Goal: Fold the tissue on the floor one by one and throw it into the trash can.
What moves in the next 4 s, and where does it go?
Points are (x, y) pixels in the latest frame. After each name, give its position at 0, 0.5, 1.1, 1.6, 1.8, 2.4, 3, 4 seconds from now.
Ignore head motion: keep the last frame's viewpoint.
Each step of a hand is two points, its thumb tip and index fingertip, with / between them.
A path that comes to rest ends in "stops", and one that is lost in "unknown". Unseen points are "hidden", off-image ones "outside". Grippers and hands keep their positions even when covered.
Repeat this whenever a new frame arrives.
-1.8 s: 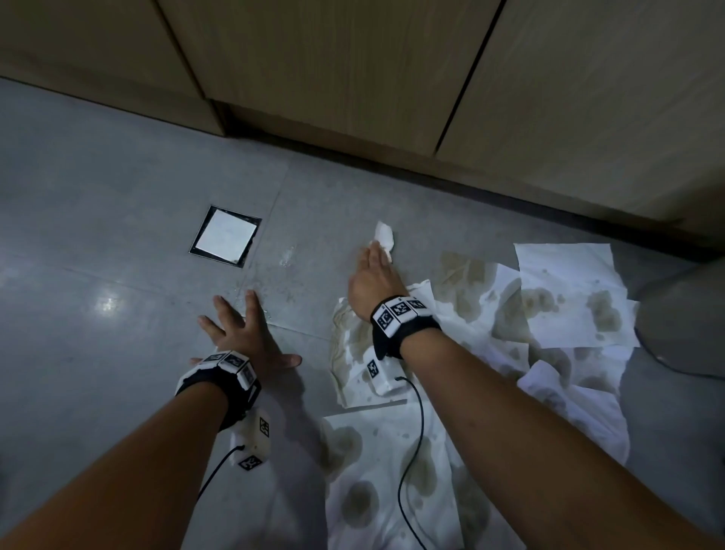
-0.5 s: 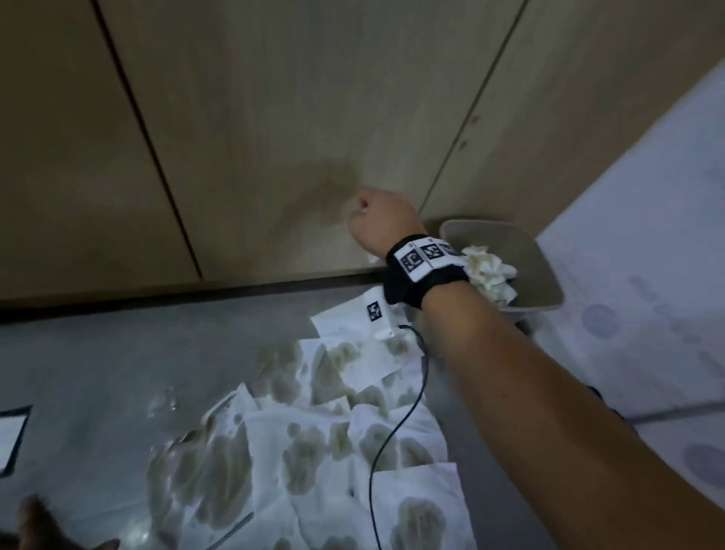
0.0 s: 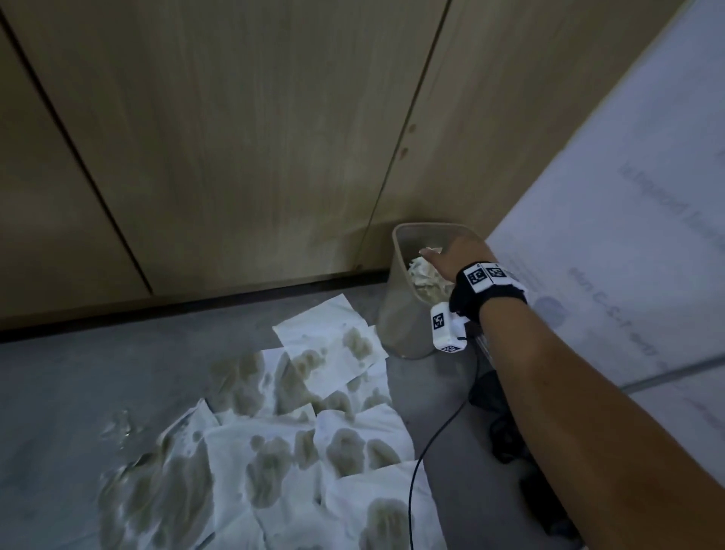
heavily stained white tissue: (159, 490) (159, 490) (175, 499) (143, 516) (136, 502) (157, 428) (149, 407) (125, 509)

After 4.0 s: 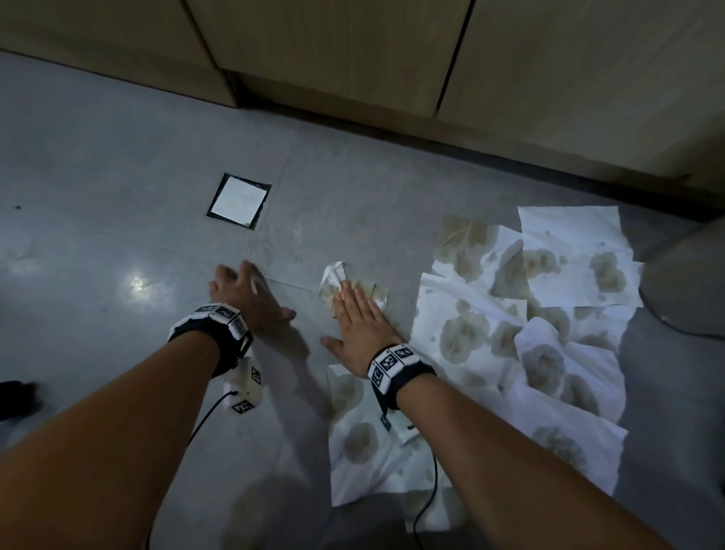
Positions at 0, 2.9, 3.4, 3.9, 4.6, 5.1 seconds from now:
heavily stained white tissue: (349, 291) outside hidden hidden hidden hidden
white tissue with a soaked brown corner: (478, 252) (478, 252) (461, 250) (462, 238) (475, 228) (451, 218)
right hand: (322, 335)/(340, 289) (515, 220)/(517, 222) (480, 265)/(477, 260) (468, 242)/(465, 228) (424, 237)/(456, 218) (456, 231)/(441, 220)

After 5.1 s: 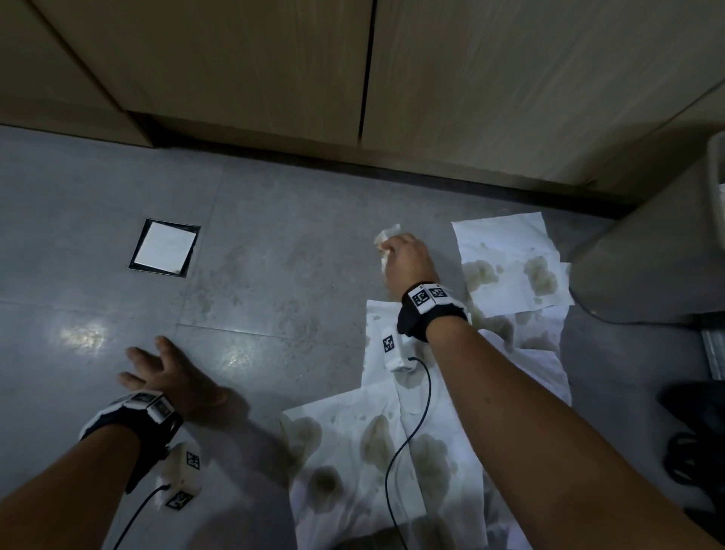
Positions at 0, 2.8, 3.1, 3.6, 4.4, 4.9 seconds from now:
white tissue with a soaked brown corner: (389, 243) hidden outside outside hidden hidden
white tissue with brown blotches: (379, 340) (379, 340) (379, 340) (379, 340) (377, 338) (404, 333)

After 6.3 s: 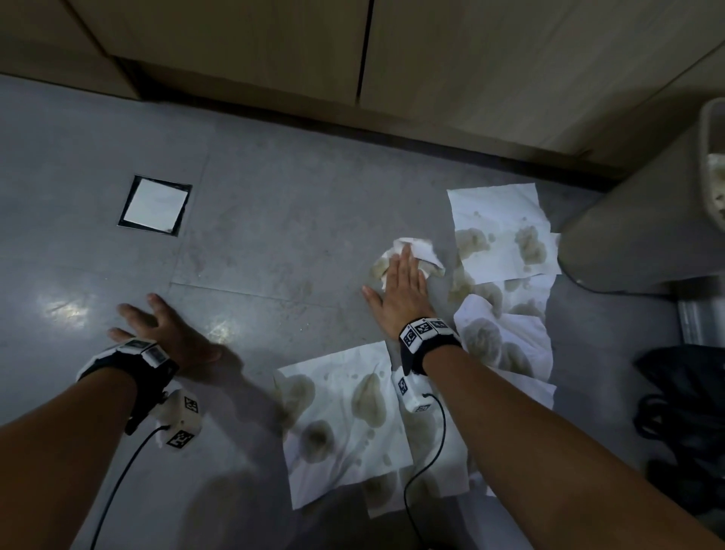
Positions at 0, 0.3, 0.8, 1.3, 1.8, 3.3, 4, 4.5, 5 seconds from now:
white tissue with brown blotches: (409, 261) (427, 257) (413, 248) (432, 212) (357, 219) (303, 289) (278, 302) (266, 295) (201, 265)
right hand: (367, 287)/(398, 257) (384, 276)/(418, 251) (368, 272)/(401, 244) (379, 231)/(417, 210) (314, 248)/(344, 219) (312, 318)/(286, 304) (285, 328)/(273, 315) (260, 346)/(268, 299) (214, 310)/(204, 268)

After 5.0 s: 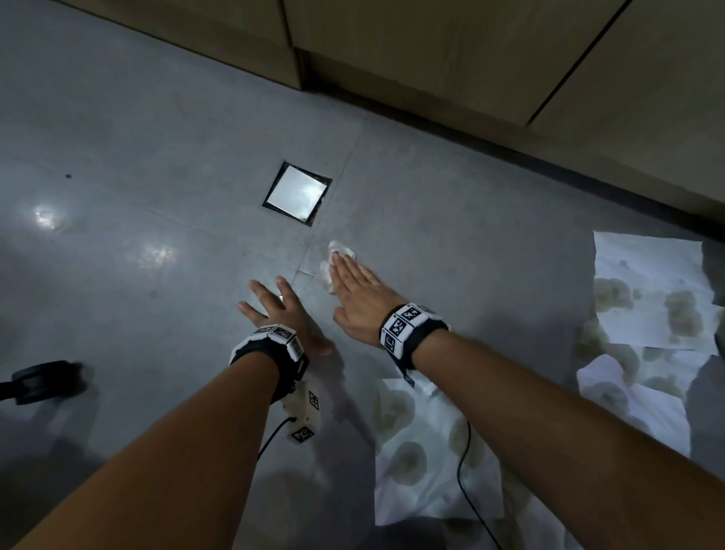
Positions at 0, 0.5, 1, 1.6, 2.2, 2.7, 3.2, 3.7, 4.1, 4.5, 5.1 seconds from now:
white tissue with brown blotches: (338, 262) (341, 214) (364, 211) (305, 240) (321, 261) (372, 238) (438, 295) (489, 318) (442, 324) (471, 336) (533, 380)
right hand: (337, 307)/(333, 264) (328, 262)/(335, 220) (345, 247)/(361, 208) (328, 264)/(300, 236) (337, 291)/(319, 263) (365, 275)/(370, 239) (402, 331)/(433, 293) (448, 339)/(485, 314) (396, 364)/(431, 327) (419, 370)/(461, 338) (493, 387)/(536, 377)

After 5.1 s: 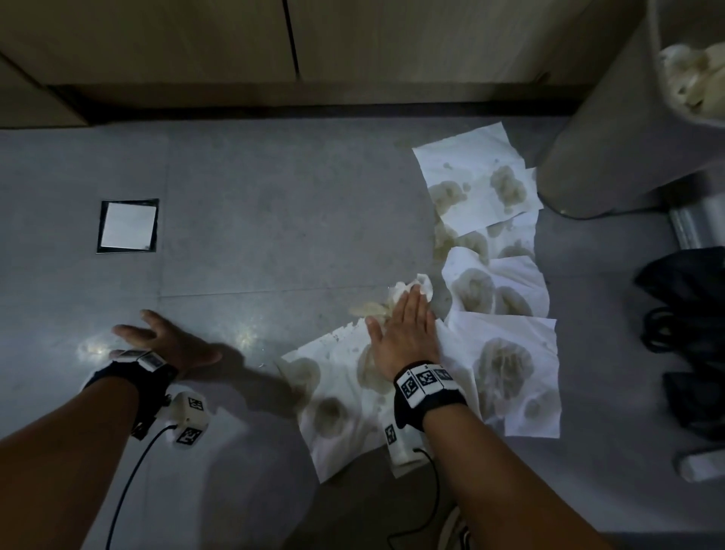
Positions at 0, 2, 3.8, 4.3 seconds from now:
white tissue with brown blotches: (403, 296) (406, 272) hidden hidden
right hand: (371, 317)/(408, 292) (374, 299)/(405, 267) (466, 88)/(472, 91) (304, 374)/(320, 336)

